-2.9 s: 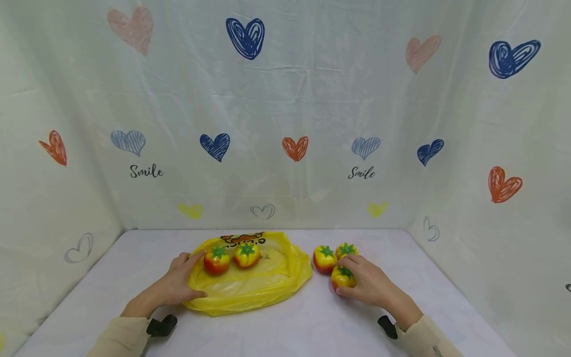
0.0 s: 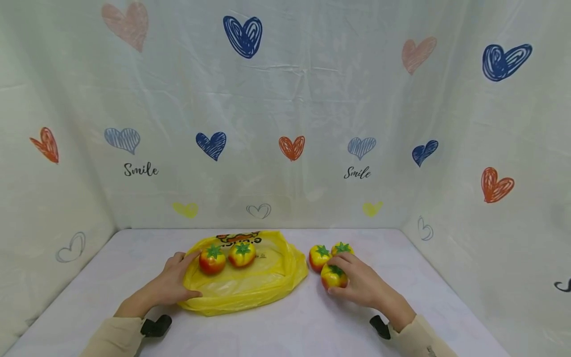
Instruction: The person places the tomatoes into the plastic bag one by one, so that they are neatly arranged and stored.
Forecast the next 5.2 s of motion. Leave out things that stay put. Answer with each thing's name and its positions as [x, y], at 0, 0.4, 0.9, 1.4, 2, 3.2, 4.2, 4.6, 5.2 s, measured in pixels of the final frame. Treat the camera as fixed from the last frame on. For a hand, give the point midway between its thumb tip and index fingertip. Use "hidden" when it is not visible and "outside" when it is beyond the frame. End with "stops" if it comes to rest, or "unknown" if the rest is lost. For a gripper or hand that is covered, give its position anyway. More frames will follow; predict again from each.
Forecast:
red-yellow toy tomato: [334, 277] [330, 278] [327, 280] [317, 276] [300, 265] [275, 251] [267, 250] stops
right hand: [326, 281] [322, 282] [317, 285] [308, 280] [291, 270] [266, 252] [258, 251] stops

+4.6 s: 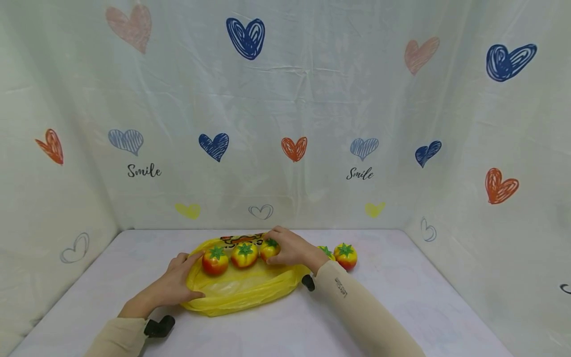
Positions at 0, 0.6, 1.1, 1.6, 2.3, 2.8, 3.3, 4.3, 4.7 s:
right hand: [261, 253] [262, 253] [262, 254] [262, 253] [264, 251] [273, 256] [286, 261] [309, 258] [317, 255]

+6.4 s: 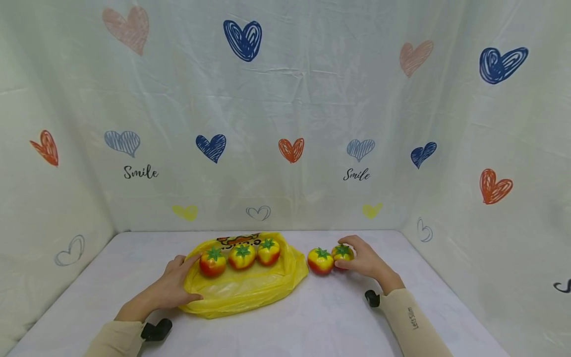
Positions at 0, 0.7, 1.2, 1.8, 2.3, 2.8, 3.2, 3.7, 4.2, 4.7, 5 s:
red-yellow toy tomato: [343, 256] [343, 256] [343, 256] [343, 257] [344, 255] [345, 250] [342, 246] [336, 245] [329, 246] [320, 248] [317, 249]
right hand: [335, 255] [337, 255] [337, 256] [337, 256] [338, 255] [339, 249] [337, 246] [330, 244] [322, 247] [314, 250] [310, 252]

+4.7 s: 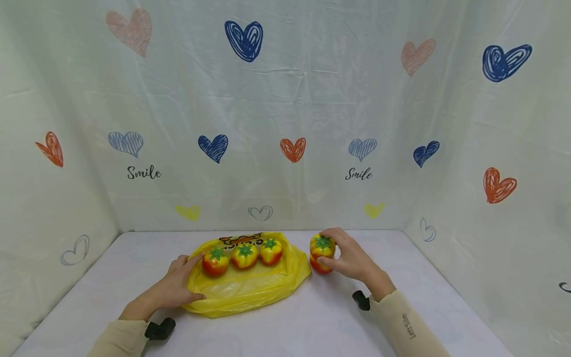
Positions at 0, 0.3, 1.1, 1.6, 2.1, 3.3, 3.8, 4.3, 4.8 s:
red-yellow toy tomato: [322, 248] [319, 249] [308, 251] [294, 254] [272, 259] [237, 274] [234, 275] stops
right hand: [316, 250] [312, 252] [301, 254] [287, 255] [264, 262] [228, 276] [224, 277] stops

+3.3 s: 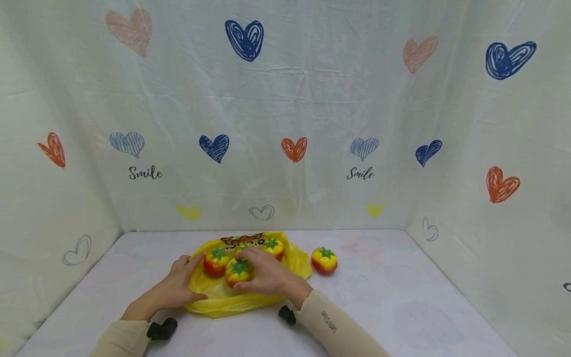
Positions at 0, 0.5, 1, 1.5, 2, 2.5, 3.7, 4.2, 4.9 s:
right hand: [229, 276] [226, 277] [224, 278] [224, 280] [229, 275] [234, 271] [285, 258] [302, 248] [314, 250]

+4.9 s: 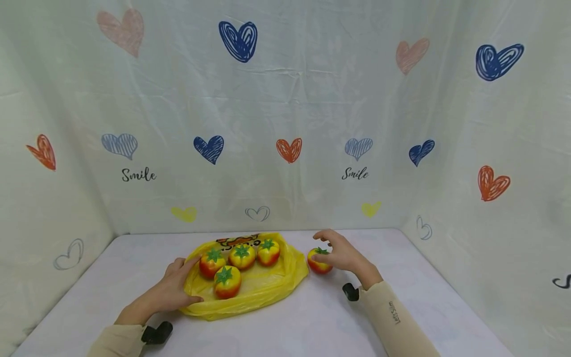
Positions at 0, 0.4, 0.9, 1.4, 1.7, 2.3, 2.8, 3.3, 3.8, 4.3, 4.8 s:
red-yellow toy tomato: [319, 261] [319, 261] [319, 261] [319, 261] [320, 261] [320, 260] [320, 254] [316, 249] [310, 250] [303, 253] [296, 255]
right hand: [310, 250] [312, 254] [313, 256] [313, 259] [312, 260] [312, 259] [312, 254] [309, 252] [302, 254] [295, 256] [287, 257]

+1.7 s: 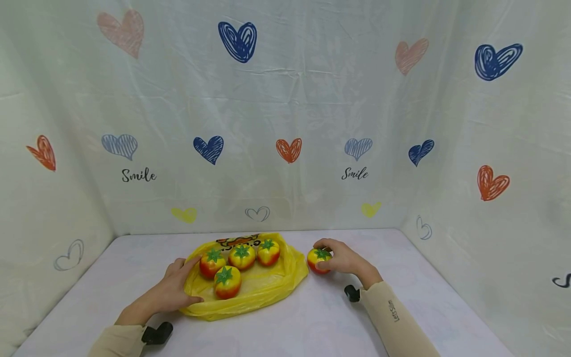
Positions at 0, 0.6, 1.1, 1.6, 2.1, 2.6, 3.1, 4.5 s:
red-yellow toy tomato: [319, 261] [320, 260] [320, 254] [316, 249] [310, 250] [303, 252] [296, 255] [275, 256]
right hand: [312, 260] [312, 259] [312, 254] [309, 252] [302, 253] [294, 256] [287, 257] [265, 260]

